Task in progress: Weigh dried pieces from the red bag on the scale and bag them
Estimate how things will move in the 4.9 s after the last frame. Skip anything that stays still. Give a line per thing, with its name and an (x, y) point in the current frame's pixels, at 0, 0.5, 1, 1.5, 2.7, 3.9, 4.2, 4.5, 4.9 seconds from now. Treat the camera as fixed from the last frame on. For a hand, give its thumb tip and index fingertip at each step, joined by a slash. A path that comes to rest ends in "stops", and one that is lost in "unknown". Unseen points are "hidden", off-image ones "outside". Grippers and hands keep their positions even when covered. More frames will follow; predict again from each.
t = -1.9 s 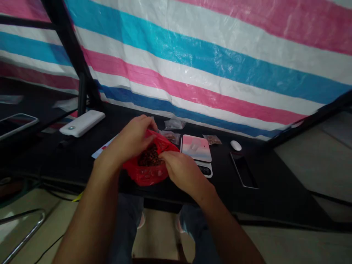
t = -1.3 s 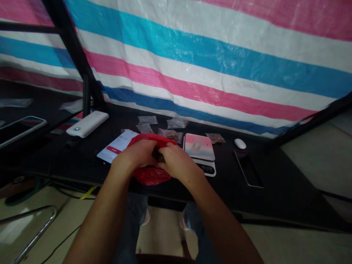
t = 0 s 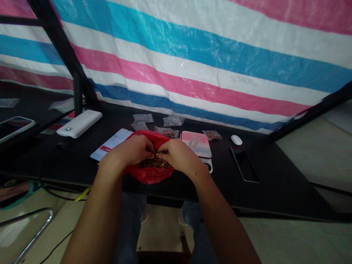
portion of brown dried pieces: (158, 153) (198, 132) (198, 135) (197, 136) (194, 142) stops
left hand: (151, 155)/(155, 158) (152, 155)/(154, 157) (154, 154)/(155, 157) (156, 156)/(156, 158) (192, 133)/(194, 137) (203, 132)/(204, 135) (187, 130)/(192, 133) (173, 143)/(178, 139) (173, 145)/(177, 145)
right hand: (161, 156)/(157, 159) (196, 135)/(194, 136) (199, 137)/(193, 138) (196, 136)/(193, 137) (200, 126)/(197, 130) (208, 127)/(204, 130) (205, 126)/(201, 128) (193, 130)/(190, 131) (191, 131)/(188, 132)

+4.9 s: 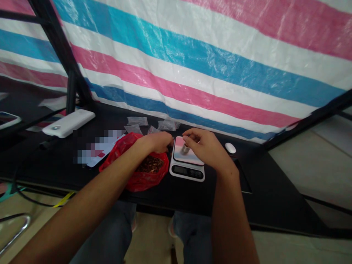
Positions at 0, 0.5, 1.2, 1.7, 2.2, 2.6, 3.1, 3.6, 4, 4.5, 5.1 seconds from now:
left hand: (166, 150)/(171, 151) (170, 153)/(172, 152) (165, 153)/(169, 156) (184, 143)/(187, 143) (188, 142)/(191, 147) (141, 143)/(151, 133) (145, 134)/(152, 130) (146, 166)/(150, 162) (139, 161)/(148, 164) (146, 160)/(151, 162) (149, 161)/(154, 162)
right hand: (184, 138)/(181, 139) (185, 139)/(182, 140) (189, 139)/(186, 139) (201, 134)/(197, 135) (202, 135)/(198, 135) (165, 156)/(156, 158) (153, 174)/(149, 167) (155, 165)/(149, 168) (157, 161)/(151, 163) (193, 144)/(188, 144) (189, 145)/(186, 143)

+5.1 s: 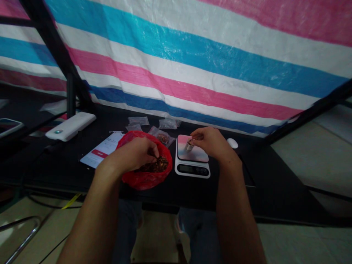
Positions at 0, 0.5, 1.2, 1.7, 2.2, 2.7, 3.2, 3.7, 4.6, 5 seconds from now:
small clear zip bag with dried pieces: (162, 136) (162, 136) (162, 136) (162, 136) (162, 136) (162, 136) (162, 136) (164, 137) (168, 132) (176, 130)
left hand: (153, 160)/(157, 160) (163, 152)/(169, 154) (190, 140)/(195, 141) (193, 142)/(197, 143) (192, 143)/(201, 136) (192, 142)/(201, 137) (191, 137)/(196, 134) (155, 134)/(154, 125) (168, 127)/(162, 129) (175, 127)/(165, 127)
right hand: (191, 142)/(188, 140) (190, 139)/(186, 135) (198, 134)/(193, 133) (200, 140)/(195, 142) (201, 140)/(196, 142) (200, 139)/(195, 142) (202, 138)/(197, 140) (203, 150)/(200, 151) (196, 140)/(194, 140) (199, 145)/(195, 140)

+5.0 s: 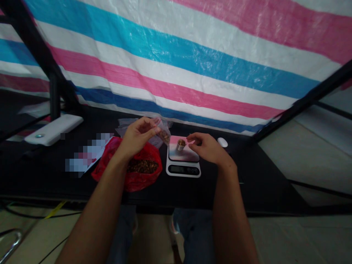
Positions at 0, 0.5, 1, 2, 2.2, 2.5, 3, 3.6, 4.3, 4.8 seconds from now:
small clear measuring cup: (180, 146) (180, 146) (184, 146) (176, 143) (174, 136) (174, 132) (186, 133) hidden hidden hidden
small clear zip bag with dried pieces: (162, 131) (166, 139) (174, 145) (171, 144) (170, 138) (168, 135) (168, 135) (168, 138) (169, 142) (168, 142)
left hand: (163, 128)/(154, 129) (173, 146)/(172, 131) (177, 152)/(180, 135) (179, 153)/(177, 144) (180, 144)/(178, 137) (178, 139)/(172, 133) (171, 141)/(171, 133) (177, 137)/(170, 133) (175, 132)/(173, 135) (173, 132)/(171, 134)
right hand: (189, 145)/(185, 141) (182, 148)/(181, 144) (184, 149)/(182, 145) (173, 143)/(170, 139) (169, 135)/(165, 128) (173, 134)/(172, 127) (184, 141)/(184, 127) (179, 139)/(178, 139) (179, 136)/(180, 140) (174, 135)/(176, 138)

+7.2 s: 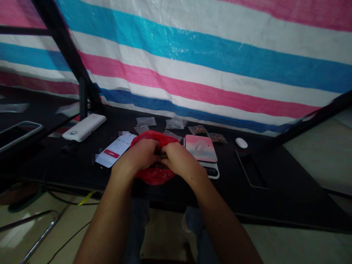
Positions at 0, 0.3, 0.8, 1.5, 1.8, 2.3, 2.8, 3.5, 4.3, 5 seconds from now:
portion of brown dried pieces: hidden hidden (164, 152) (205, 135) (204, 138) (202, 141) (200, 146) stops
left hand: (158, 158)/(163, 156) (158, 156)/(161, 155) (156, 157)/(159, 157) (159, 157)/(160, 157) (161, 158)/(162, 158) (161, 158)/(162, 158) (163, 158)/(163, 158) (162, 157)/(163, 156) (194, 143)/(195, 144) (201, 140)/(204, 144)
right hand: (164, 160)/(161, 160) (164, 157)/(160, 159) (167, 156)/(161, 160) (203, 138)/(198, 135) (202, 141)/(197, 139) (203, 142)/(197, 140) (202, 140)/(196, 140) (189, 141)/(185, 140) (211, 131)/(206, 129) (216, 130)/(211, 128)

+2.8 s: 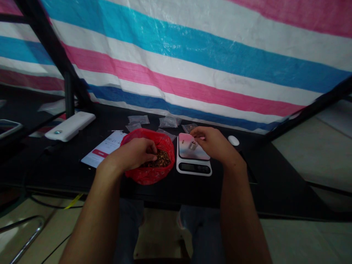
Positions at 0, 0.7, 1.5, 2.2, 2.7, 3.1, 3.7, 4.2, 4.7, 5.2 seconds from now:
left hand: (156, 157)/(156, 157) (155, 156)/(155, 156) (187, 142)/(188, 142) (194, 139)/(197, 142) (183, 131)/(190, 131) (152, 135)/(157, 137) (153, 126)/(161, 124) (150, 130)/(156, 123) (144, 160)/(149, 158) (144, 154)/(149, 156)
right hand: (195, 138)/(189, 138) (183, 140)/(179, 139) (204, 129)/(199, 127) (208, 128)/(204, 126) (205, 130)/(200, 128) (164, 174)/(157, 172) (165, 155)/(157, 159) (155, 158)/(150, 157) (157, 157)/(152, 162) (155, 155)/(152, 159)

